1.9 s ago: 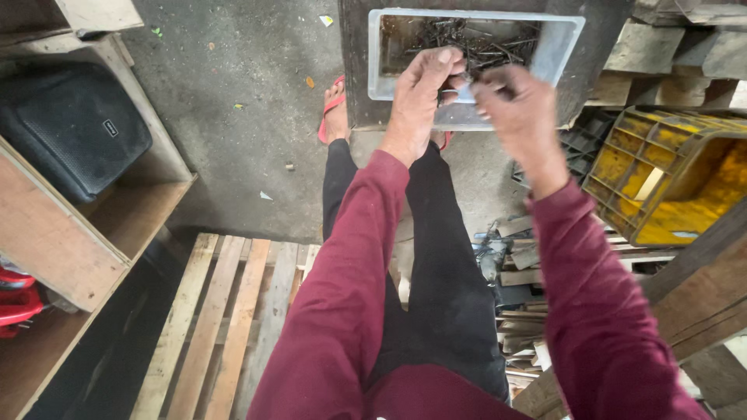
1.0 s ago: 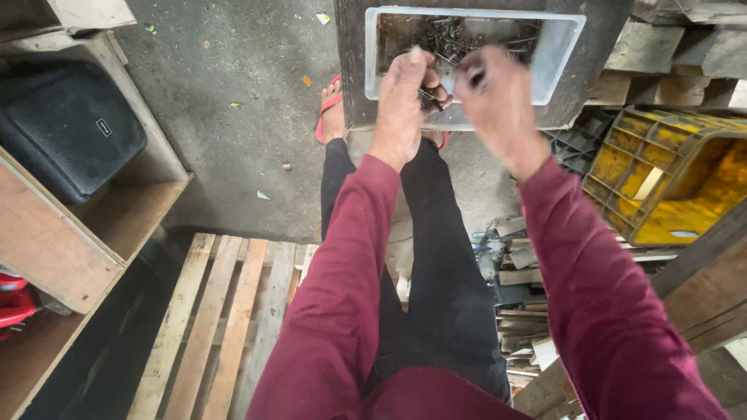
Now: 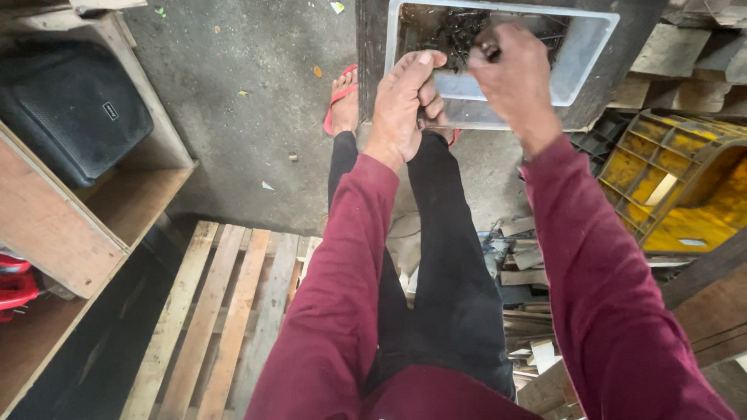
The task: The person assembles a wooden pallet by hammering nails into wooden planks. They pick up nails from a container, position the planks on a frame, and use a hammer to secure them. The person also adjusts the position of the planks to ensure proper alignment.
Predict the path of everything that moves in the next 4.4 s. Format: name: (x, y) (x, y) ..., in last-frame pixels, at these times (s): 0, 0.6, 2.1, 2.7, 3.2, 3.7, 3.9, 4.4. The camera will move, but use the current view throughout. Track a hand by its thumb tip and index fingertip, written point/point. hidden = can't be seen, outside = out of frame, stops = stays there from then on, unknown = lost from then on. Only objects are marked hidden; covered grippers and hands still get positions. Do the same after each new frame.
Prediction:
claw hammer with black grip: hidden hidden outside (594, 215) (605, 193) (629, 160) (615, 160) (587, 213)
handful of nails: (423, 103) (452, 96) hidden hidden (683, 246) (674, 240) (637, 224) hidden
long pale wooden plank: hidden hidden hidden outside outside outside (741, 142) (717, 107)
left hand: (424, 56)/(438, 64) (458, 63)/(467, 57) (572, 21)/(566, 29) outside (668, 250)/(671, 247) (655, 239)/(656, 241) (626, 224)/(624, 228) (601, 188)/(597, 194)
right hand: (476, 51)/(483, 46) (479, 80)/(478, 78) (574, 92)/(571, 97) (570, 205)/(562, 204) (593, 199)/(582, 196) (636, 171)/(623, 164) (650, 163)/(640, 156) (628, 217)/(635, 212)

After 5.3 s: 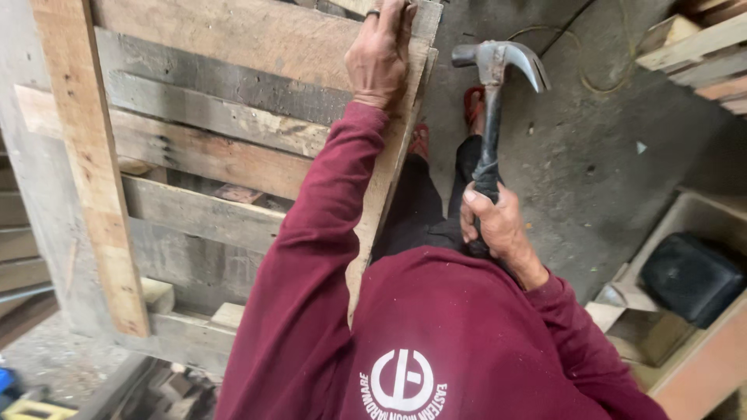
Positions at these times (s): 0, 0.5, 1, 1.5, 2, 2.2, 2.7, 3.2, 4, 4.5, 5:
claw hammer with black grip: (490, 128) (486, 121) (479, 92) (599, 115) outside (487, 87) (484, 73) (486, 73) (319, 197) (299, 324) (297, 302)
handful of nails: hidden (397, 66) (404, 60) (372, 61) (352, 56) (350, 56) (340, 52) (346, 66) (304, 294) (321, 340) hidden
long pale wooden plank: (383, 181) (356, 173) (344, 192) (308, 196) stops
left hand: (409, 16)/(403, 1) (414, 48)/(409, 35) (420, 50)/(419, 30) (385, 38)/(381, 26) (363, 36)/(351, 27) (353, 41)/(343, 28) (343, 40)/(340, 30) (333, 67)/(320, 35) (288, 302)/(285, 295) (313, 345)/(315, 339) (313, 337)/(313, 338)
right hand: (470, 195)/(468, 200) (481, 192)/(483, 188) (488, 166)/(492, 168) (535, 188)/(523, 163) (549, 155)/(540, 145) (498, 141)/(500, 143) (489, 136)/(498, 142) (496, 139)/(502, 144) (365, 196)/(367, 177) (315, 327)/(311, 313) (312, 311)/(309, 299)

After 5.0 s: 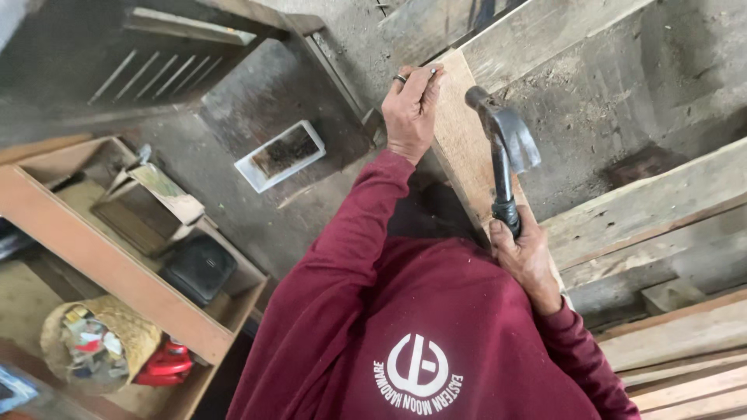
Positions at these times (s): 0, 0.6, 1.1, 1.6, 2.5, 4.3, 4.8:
claw hammer with black grip: (502, 163) (523, 152) (594, 152) (572, 162) (571, 214) (619, 222) (685, 237)
long pale wooden plank: (496, 210) (496, 210) (496, 210) (496, 210) (524, 260) (493, 212) (491, 202)
left hand: (439, 78)/(437, 67) (445, 74)/(443, 58) (450, 78)/(447, 64) (449, 137)/(425, 115) (462, 163)/(442, 116) (394, 63)/(400, 70) (396, 61)/(401, 67)
right hand: (491, 219)/(496, 218) (502, 218)/(503, 209) (529, 216)/(526, 201) (557, 230)/(538, 233) (575, 262)/(546, 276) (566, 248)/(545, 233) (607, 256)/(581, 232)

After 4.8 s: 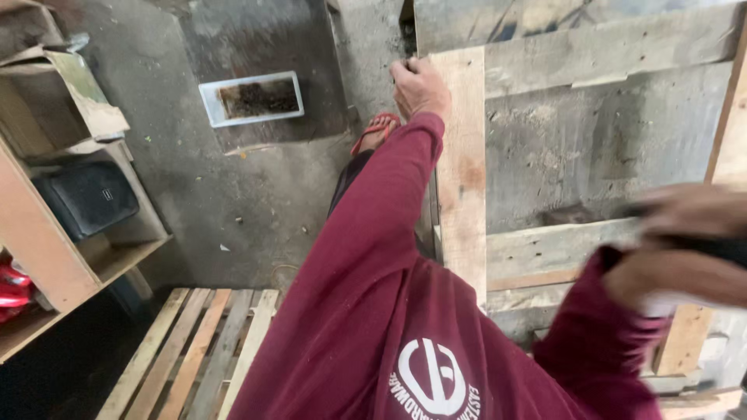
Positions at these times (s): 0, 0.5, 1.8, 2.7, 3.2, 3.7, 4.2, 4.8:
claw hammer with black grip: (712, 245) (589, 110) (582, 285) (670, 259) (586, 295) (480, 312) (448, 263) (519, 306)
weathered grey wooden plank: (554, 249) (554, 249) (554, 249) (622, 230) (572, 226) (533, 225) (538, 225) (545, 224)
left hand: (412, 60)/(413, 67) (409, 55)/(397, 55) (556, 229)/(557, 231) (598, 197)/(582, 190) (588, 192)/(575, 183) (566, 186)/(554, 187) (537, 263)/(517, 264) (471, 235)/(465, 206)
right hand: (636, 260)/(610, 238) (520, 185)/(516, 182) (540, 315)/(529, 310) (634, 281)/(621, 280) (537, 310)/(538, 308) (438, 323)/(443, 327) (425, 301)/(440, 295) (499, 334)/(507, 339)

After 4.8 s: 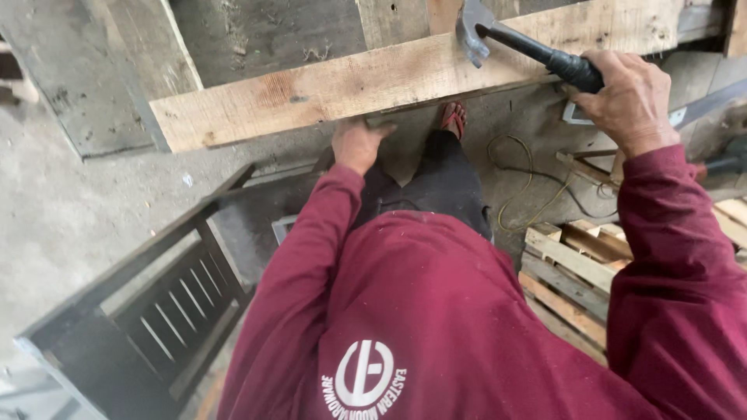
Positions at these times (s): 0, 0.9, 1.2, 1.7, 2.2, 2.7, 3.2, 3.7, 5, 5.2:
claw hammer with black grip: (531, 49) (567, 67) (569, 43) (555, 46) (524, 39) (523, 64) (468, 151) (449, 154) (449, 135) (461, 100)
long pale wooden plank: (414, 72) (425, 98) (412, 82) (434, 76) (409, 52) stops
weathered grey wooden plank: (391, 21) (378, 0) outside (392, 33) (381, 12) stops
left hand: (395, 128)/(365, 129) (394, 125)/(371, 93) (392, 120)/(368, 86) (402, 118)/(380, 75) (347, 125)/(349, 122) (390, 26)/(383, 13) (391, 27)/(383, 15) (383, 23)/(380, 8) (384, 18)/(372, 6) (388, 14)/(388, 6)
right hand: (576, 89)/(594, 75) (520, 57)/(571, 6) (519, 43)/(555, 16) (509, 47)/(534, 16) (539, 63)/(550, 33) (526, 110)/(539, 101) (501, 161)/(509, 145) (483, 147)/(488, 130) (468, 170)/(476, 158) (449, 163)/(454, 162)

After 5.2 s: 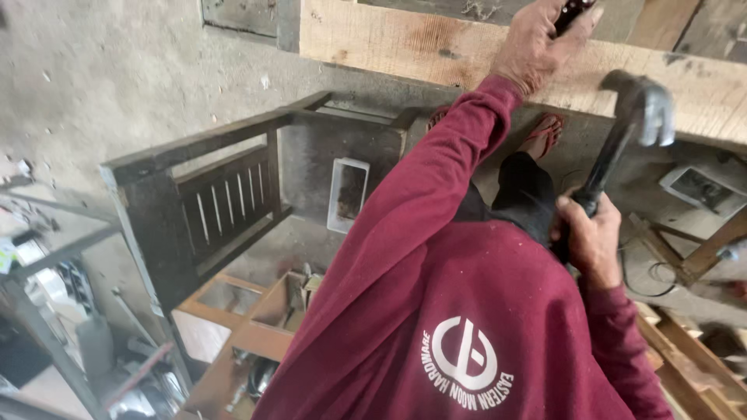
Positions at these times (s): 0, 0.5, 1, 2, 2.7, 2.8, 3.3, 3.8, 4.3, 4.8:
claw hammer with black grip: (613, 146) (644, 150) (631, 138) (617, 137) (618, 143) (610, 139) (724, 190) (710, 185) (672, 145) (664, 104)
handful of nails: (570, 15) (574, 22) (583, 56) (580, 36) (597, 61) (594, 59) (571, 34) outside outside outside
left hand: (596, 20)/(598, 9) outside (615, 15)/(607, 19) (608, 42)/(616, 31) (615, 66)/(625, 57) (614, 67)/(624, 59) (598, 30)/(617, 11) outside outside outside
right hand: (561, 203)/(566, 203) (576, 198)/(582, 185) (582, 188)/(599, 171) (565, 187)/(575, 189) (567, 196)/(563, 199) (565, 196)/(561, 199) (631, 247)/(619, 218) (575, 230)/(574, 234) (598, 202)/(584, 209) (655, 171)/(642, 176)

